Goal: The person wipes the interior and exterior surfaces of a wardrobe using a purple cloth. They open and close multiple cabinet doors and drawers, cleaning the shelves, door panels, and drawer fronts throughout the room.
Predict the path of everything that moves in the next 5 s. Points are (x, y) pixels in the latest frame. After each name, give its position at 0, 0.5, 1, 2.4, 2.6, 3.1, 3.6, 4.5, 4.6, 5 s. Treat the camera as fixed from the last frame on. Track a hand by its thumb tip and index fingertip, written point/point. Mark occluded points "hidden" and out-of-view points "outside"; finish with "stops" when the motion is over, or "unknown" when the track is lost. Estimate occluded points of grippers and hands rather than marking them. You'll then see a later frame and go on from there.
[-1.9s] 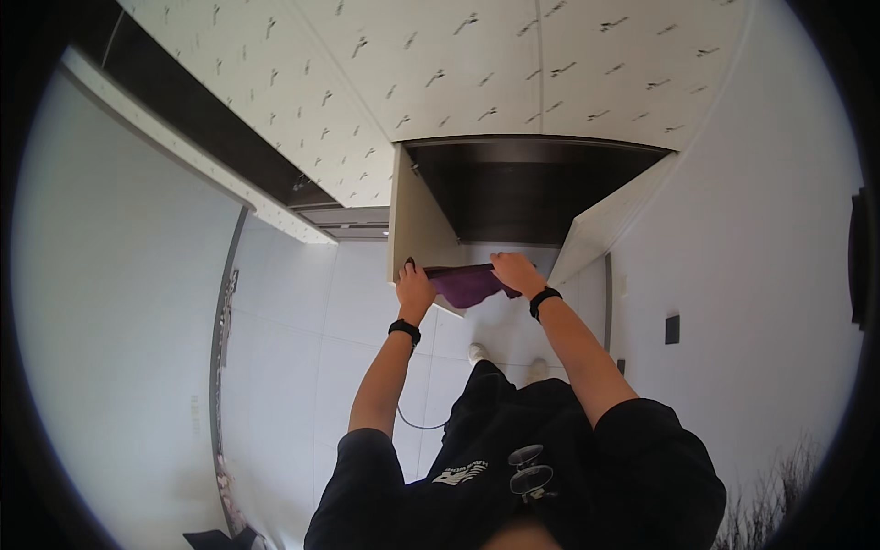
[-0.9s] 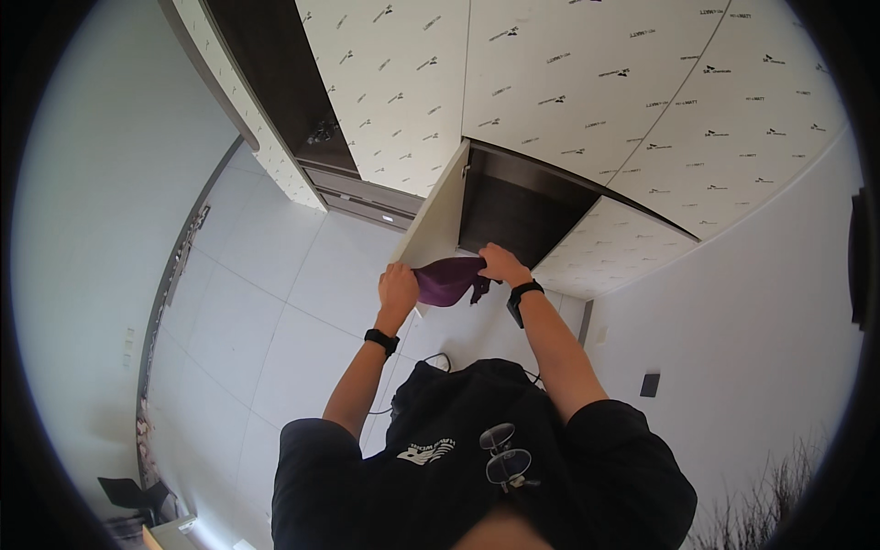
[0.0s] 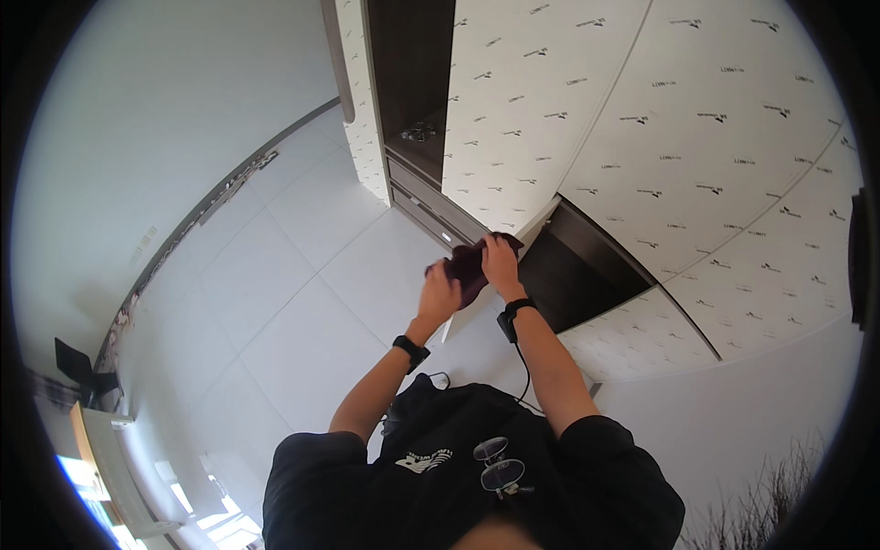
purple cloth: (469, 268) (492, 269) (494, 269) (494, 260) (492, 256) (493, 248) (486, 253) (478, 281) (477, 280) (481, 267)
left hand: (455, 278)/(442, 260) (477, 296)/(472, 297) (475, 295)/(467, 291) (467, 289)/(463, 287) (471, 282)/(466, 278) (470, 277)/(466, 270) (456, 284)/(453, 275) (470, 275)/(460, 263) (472, 272)/(459, 260) (466, 262)/(455, 257)
right hand: (489, 246)/(489, 236) (474, 265)/(481, 267) (467, 267)/(476, 271) (463, 263)/(468, 265) (466, 255)/(473, 258) (469, 250)/(474, 253) (458, 262)/(466, 263) (471, 258)/(469, 239) (471, 256)/(471, 238) (471, 243)/(471, 242)

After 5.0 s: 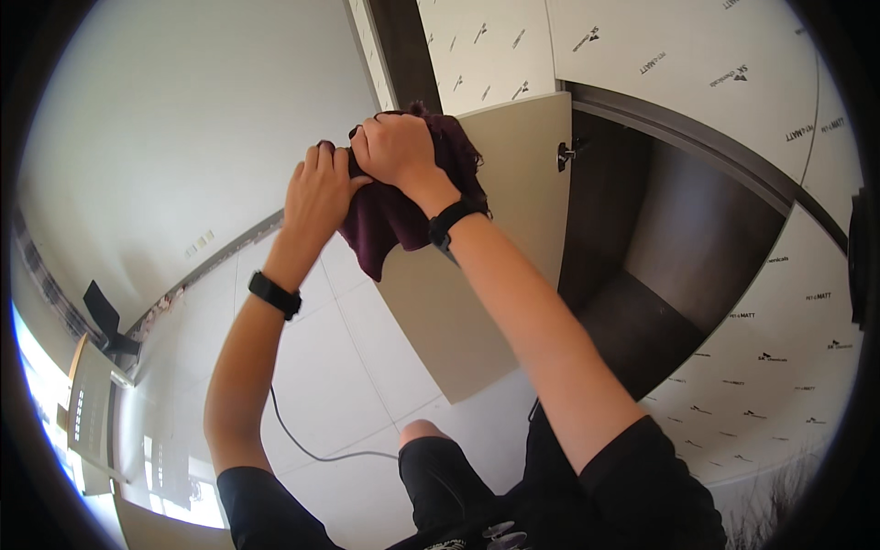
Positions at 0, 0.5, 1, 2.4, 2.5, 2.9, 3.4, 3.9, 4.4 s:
purple cloth: (401, 199) (403, 192) (425, 189) (421, 199) (418, 201) (434, 249) (455, 303) (454, 268) (498, 189)
left hand: (364, 178)/(338, 160) (369, 212)/(373, 172) (401, 152)/(385, 104) (389, 183)/(395, 140) (382, 191)/(388, 150) (399, 249)/(401, 214) (423, 322)/(428, 300) (427, 273)/(408, 241) (480, 162)/(458, 128)
right hand: (358, 131)/(371, 142) (385, 137)/(388, 126) (418, 129)/(417, 96) (433, 159)/(431, 116) (425, 165)/(421, 124) (426, 229)/(412, 198) (457, 301)/(438, 284) (470, 251)/(450, 233) (514, 149)/(511, 120)

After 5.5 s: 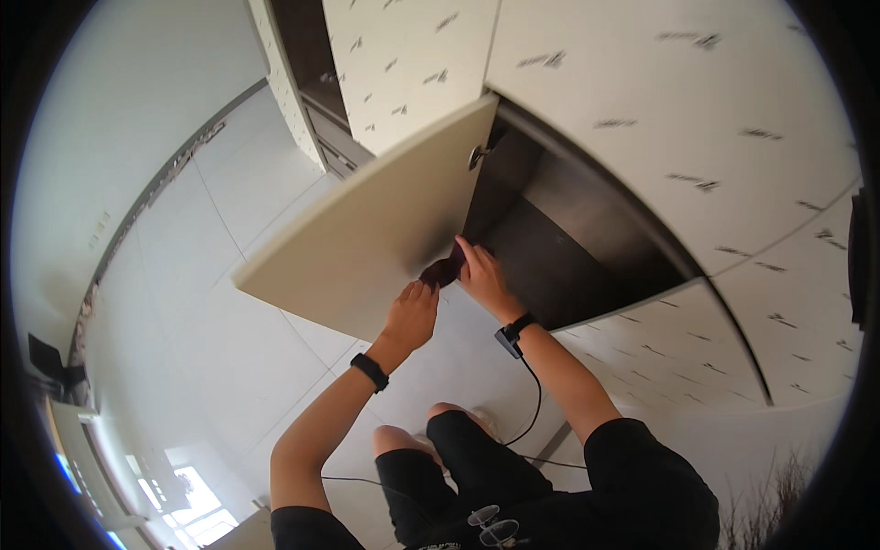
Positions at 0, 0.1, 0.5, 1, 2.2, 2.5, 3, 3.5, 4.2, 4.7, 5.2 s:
purple cloth: (443, 269) (455, 264) (509, 391) (753, 509) hidden hidden hidden hidden (771, 505) hidden hidden
small cream cabinet door: (660, 351) (660, 351) (660, 351) (660, 351) (660, 351) (660, 351) (660, 351) (660, 351) (660, 351) (668, 326) (674, 377)
left hand: (424, 311)/(429, 284) (431, 320)/(441, 288) (581, 499)/(633, 451) unknown
right hand: (465, 265)/(459, 236) (475, 273)/(470, 230) (579, 422)/(593, 320) (750, 514)/(797, 472) unknown

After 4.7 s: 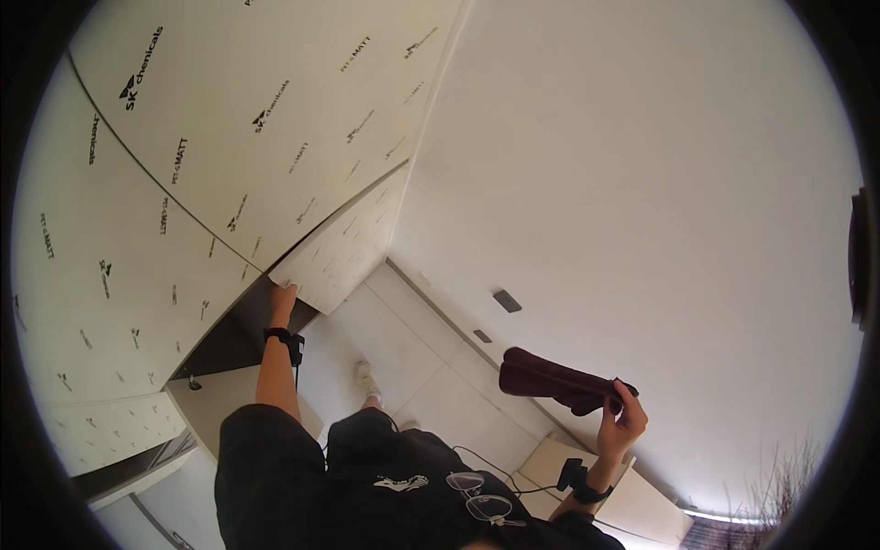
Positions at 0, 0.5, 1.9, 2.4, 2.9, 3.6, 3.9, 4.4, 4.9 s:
purple cloth: (561, 382) (577, 428) (546, 454) (484, 417) (479, 343) (403, 346) (368, 353) (316, 379) (423, 278)
small cream cabinet door: (344, 245) (384, 260) (439, 243) stops
tall cream wardrobe door: (117, 261) (117, 261) (117, 261) (117, 261) (66, 273) (36, 250) hidden hidden hidden
left hand: (294, 286)/(290, 278) (361, 336)/(360, 327) (276, 330)/(275, 317) (238, 315)/(237, 303) (234, 307)/(229, 299) (238, 352)/(251, 333) (231, 371)/(256, 347) (249, 412)/(261, 404) (271, 475)/(273, 463)
right hand: (607, 399)/(616, 382) (610, 442)/(623, 431) (573, 461)/(583, 452) (538, 410)/(543, 397) (531, 344)/(537, 327) (446, 309)/(440, 294) (353, 316)/(340, 301) (341, 322)/(321, 311) (454, 255)/(445, 242)

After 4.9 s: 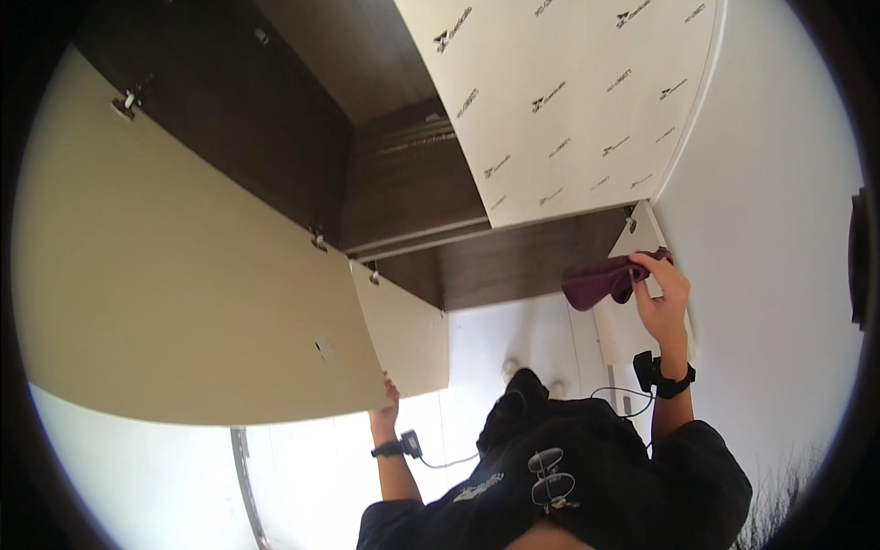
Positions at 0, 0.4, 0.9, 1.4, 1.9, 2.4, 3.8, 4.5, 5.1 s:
purple cloth: (605, 282) (653, 315) (644, 302) (667, 331) (707, 354) (693, 360) (616, 321) (510, 440) (421, 518)
tall cream wardrobe door: (179, 282) (186, 282) (224, 277) stops
tall cream wardrobe door: (564, 96) (564, 96) (564, 96) (562, 77) (537, 44) (663, 1) (672, 155) stops
left hand: (372, 380)/(383, 375) (346, 397)/(350, 389) (403, 338)/(413, 337) (488, 172)/(473, 165) (522, 236)/(502, 245) (617, 305)/(603, 293) (586, 347)/(589, 322) (493, 498)/(482, 488) outside
right hand: (636, 276)/(634, 259) (682, 300)/(682, 286) (683, 306)/(684, 289) (700, 333)/(703, 319) (742, 351)/(751, 336) (743, 374)/(753, 352) (638, 320)/(627, 310) (561, 386)/(549, 383) (418, 475)/(393, 483)

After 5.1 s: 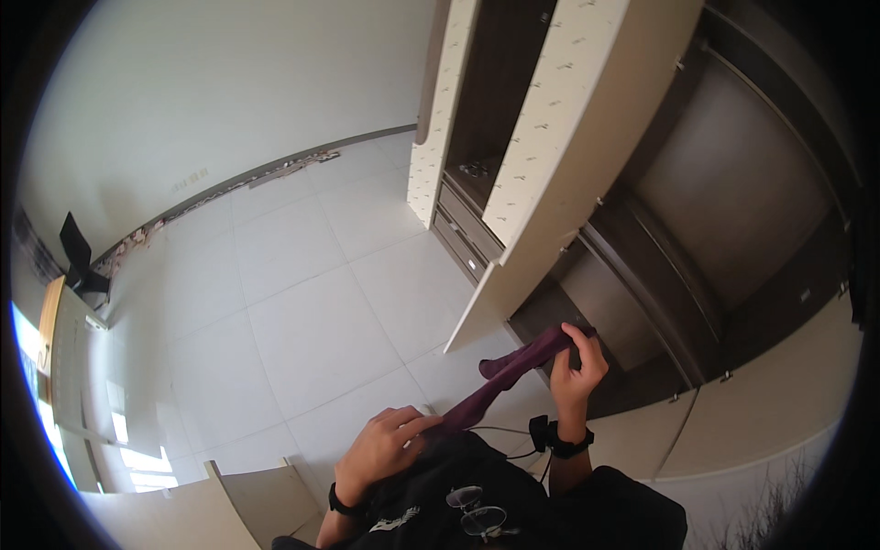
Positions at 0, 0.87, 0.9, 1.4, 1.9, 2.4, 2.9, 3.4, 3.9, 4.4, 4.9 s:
purple cloth: (509, 371) (372, 238) (372, 235) (416, 216) (484, 224) (572, 189) (596, 184) (584, 194) (553, 236) (552, 217) (604, 114)
tall cream wardrobe door: (605, 117) (605, 117) (605, 117) (605, 117) (605, 117) (605, 117) (660, 70) (644, 85) (664, 125) (668, 85) (637, 26)
left hand: (426, 440)/(438, 419) (286, 293)/(286, 291) (288, 286)/(289, 284) (344, 216)/(362, 197) (446, 197)/(459, 177) (548, 188)/(548, 145) (595, 207)/(599, 165) (584, 222)/(593, 175) (553, 259)/(567, 224) (554, 242)/(560, 205) (606, 143)/(610, 90)
right hand: (568, 345)/(566, 325) (400, 218)/(398, 198) (405, 217)/(402, 197) (474, 233)/(480, 224) (541, 268)/(565, 261) (576, 225)/(632, 239) unknown

